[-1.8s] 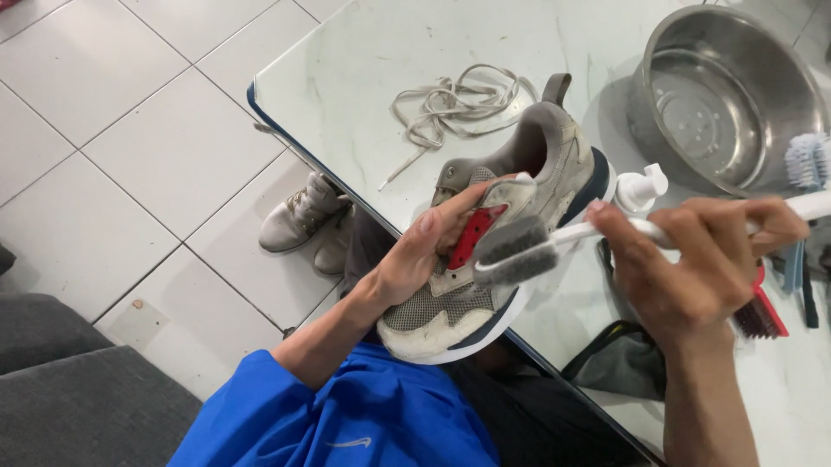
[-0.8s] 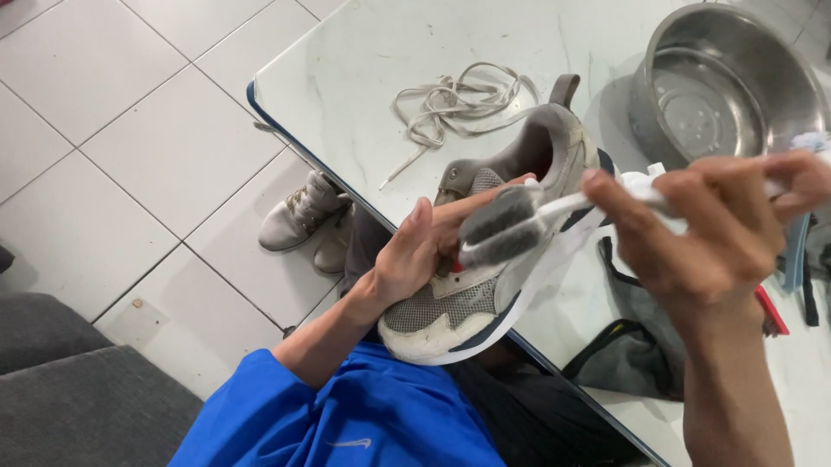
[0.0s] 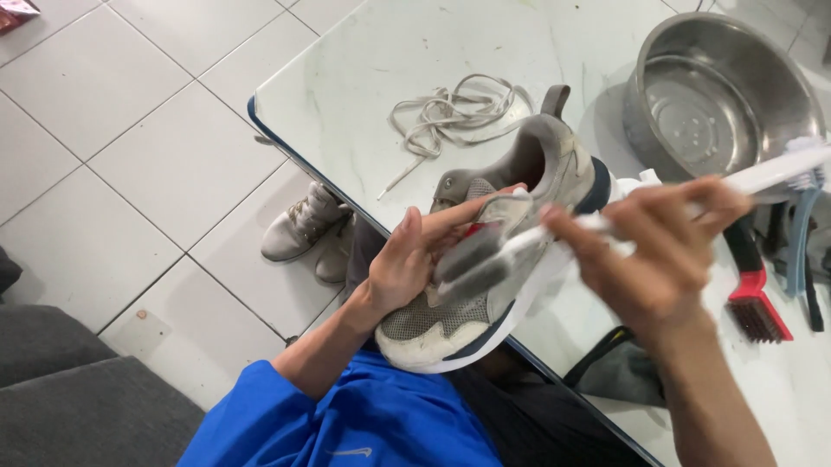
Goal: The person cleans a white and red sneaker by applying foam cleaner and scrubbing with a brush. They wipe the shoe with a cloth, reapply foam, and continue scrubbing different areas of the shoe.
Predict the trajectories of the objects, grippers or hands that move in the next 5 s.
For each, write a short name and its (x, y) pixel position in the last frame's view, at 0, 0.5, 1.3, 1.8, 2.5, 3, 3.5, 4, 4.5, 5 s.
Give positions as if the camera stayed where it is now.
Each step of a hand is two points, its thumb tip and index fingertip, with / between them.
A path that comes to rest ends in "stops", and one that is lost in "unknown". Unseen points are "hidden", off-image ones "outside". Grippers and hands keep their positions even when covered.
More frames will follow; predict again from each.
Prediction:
white long-handled brush with grey bristles: (623, 217) (669, 182) (611, 252) (669, 206) (639, 241) (608, 286) (626, 271) (611, 288) (617, 280) (658, 219)
left hand: (410, 209)/(511, 197) (417, 219)/(503, 203) (426, 221)/(521, 198) (424, 229)/(520, 202) (424, 229)/(514, 203) (429, 224)/(520, 200) (424, 221)/(510, 197) (421, 215)/(511, 194) (420, 213)/(511, 192) (420, 205)/(519, 186)
right hand: (562, 215)/(556, 212) (632, 172)/(634, 165) (535, 236)/(526, 253) (658, 190)/(656, 186) (606, 215)/(595, 224) (518, 268)/(513, 277) (585, 246)/(575, 241) (536, 263)/(537, 262) (569, 248)/(557, 254) (619, 209)/(606, 194)

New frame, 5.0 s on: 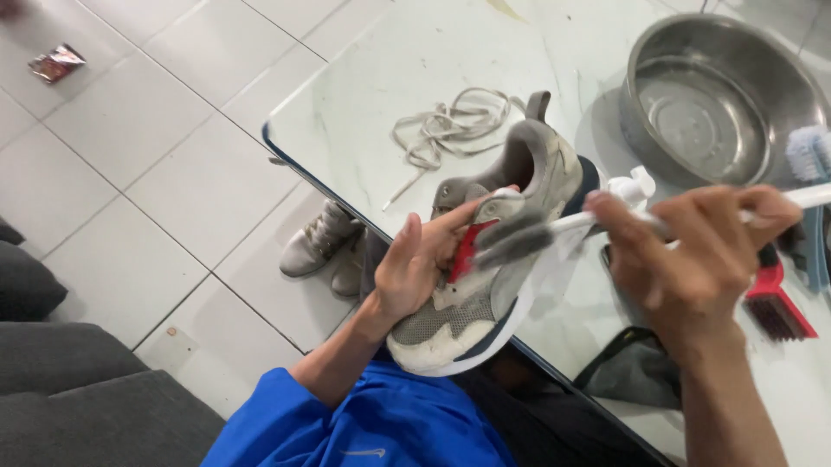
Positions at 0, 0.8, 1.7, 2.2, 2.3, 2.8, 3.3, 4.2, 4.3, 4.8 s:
white long-handled brush with grey bristles: (649, 221) (644, 224) (638, 175) (673, 179) (624, 211) (649, 203) (651, 229) (620, 263) (653, 222) (637, 220)
left hand: (412, 217)/(512, 195) (409, 214)/(506, 198) (401, 197)/(493, 192) (411, 214)/(515, 204) (408, 213)/(505, 197) (413, 213)/(506, 197) (418, 218)/(511, 198) (418, 233)/(512, 209) stops
right hand: (610, 213)/(597, 199) (591, 206)/(549, 226) (572, 168)/(552, 171) (621, 154)/(591, 166) (555, 205)/(549, 197) (581, 189)/(559, 187) (582, 219)/(576, 214) (561, 257)/(547, 260) (621, 212)/(615, 202) (579, 216)/(566, 207)

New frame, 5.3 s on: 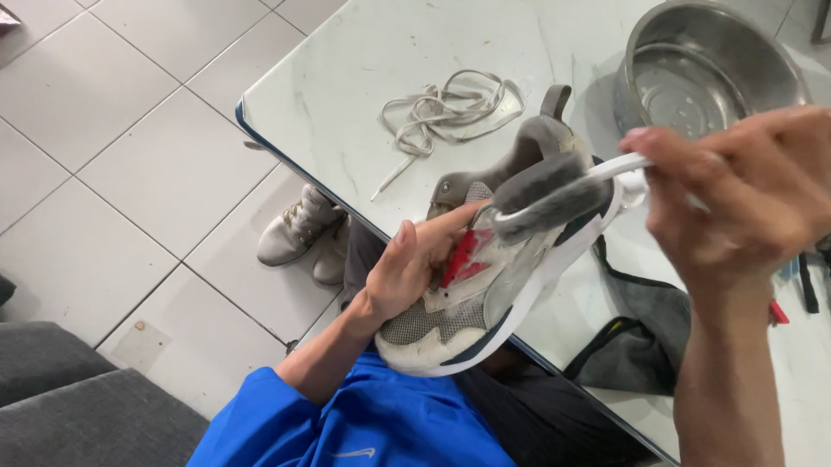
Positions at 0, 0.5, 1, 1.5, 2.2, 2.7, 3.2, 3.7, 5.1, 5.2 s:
white and red sneaker: (496, 244) (497, 236) (497, 231) (494, 233) (498, 231) (511, 229) (511, 228) (517, 232) (505, 240) (493, 255)
white long-handled brush with grey bristles: (662, 161) (640, 177) (648, 184) (632, 181) (628, 239) (625, 263) (648, 223) (620, 276) (632, 256) (633, 232)
left hand: (406, 223)/(499, 203) (407, 219)/(518, 193) (408, 217)/(512, 188) (402, 217)/(512, 191) (401, 215)/(501, 194) (394, 217)/(502, 195) (396, 206)/(493, 186) (403, 221)/(506, 199) (414, 224)/(518, 195) (431, 229)/(516, 193)
right hand: (646, 128)/(635, 141) (599, 180)/(591, 171) (616, 184)/(593, 176) (595, 182)/(573, 171) (604, 232)/(577, 221) (534, 256)/(530, 253) (608, 205)/(579, 199) (513, 265)/(522, 267) (584, 244)/(553, 245) (641, 231)/(603, 211)

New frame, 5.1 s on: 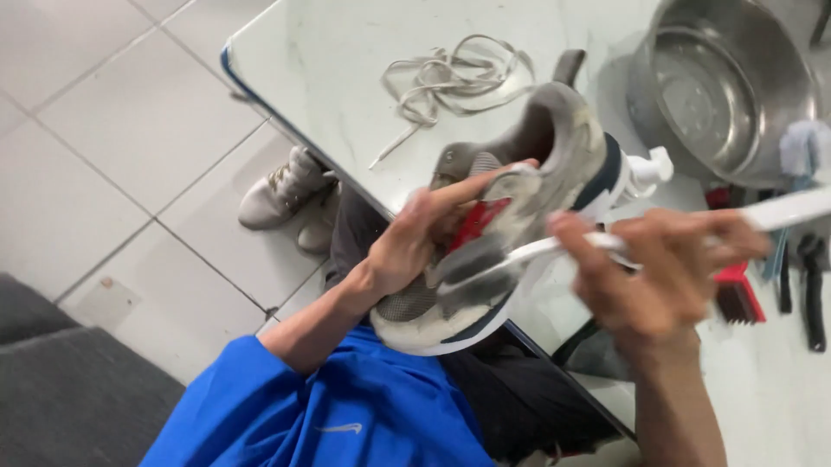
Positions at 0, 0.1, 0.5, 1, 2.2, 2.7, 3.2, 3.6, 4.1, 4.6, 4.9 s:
white and red sneaker: (509, 218) (494, 232) (466, 245) (479, 237) (473, 230) (467, 233) (506, 220) (504, 220) stops
white long-handled brush with grey bristles: (631, 244) (637, 220) (589, 196) (576, 227) (621, 198) (618, 176) (591, 117) (587, 123) (587, 134) (589, 115) (585, 128)
left hand: (417, 192)/(524, 173) (434, 200)/(523, 170) (430, 198)/(520, 181) (401, 184)/(521, 184) (414, 174)/(519, 163) (397, 184)/(514, 173) (403, 172)/(509, 170) (401, 172)/(509, 172) (401, 163)/(519, 178) (388, 167)/(514, 169) (391, 165)/(507, 171)
right hand: (584, 229)/(552, 228) (645, 219)/(608, 197) (627, 173)/(583, 177) (539, 193)/(503, 222) (663, 161)/(612, 179) (642, 190)/(623, 143) (590, 18)/(652, 113) (586, 42)/(634, 99) (500, 114)/(551, 161) (561, 50)/(594, 86) (498, 109)/(536, 140)

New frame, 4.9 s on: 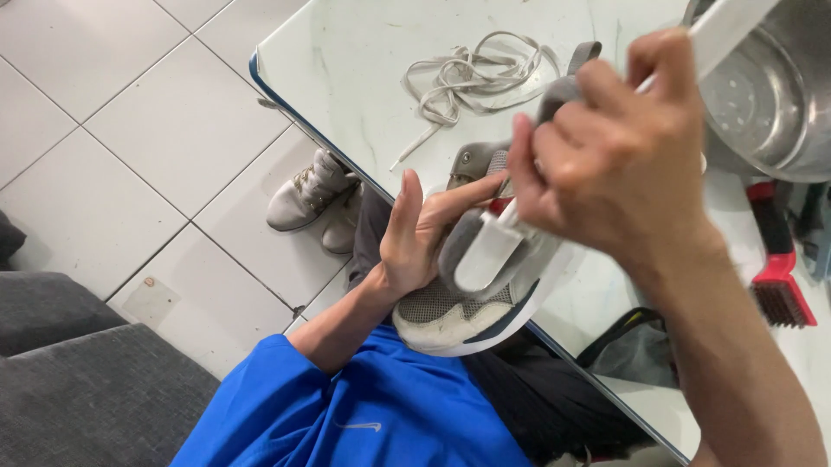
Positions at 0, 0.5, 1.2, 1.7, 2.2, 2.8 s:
white long-handled brush with grey bristles: (604, 130) (622, 114) (625, 139) (629, 104) (642, 121) (700, 128)
left hand: (408, 172)/(525, 174) (401, 178)/(533, 182) (407, 169)/(541, 174) (407, 165)/(542, 174) (403, 156)/(526, 163) (407, 160)/(535, 150)
right hand: (514, 114)/(554, 143) (626, 20)/(669, 103) (562, 85)/(607, 135) (623, 29)/(657, 93) (550, 102)/(576, 139) (635, 81)/(653, 138)

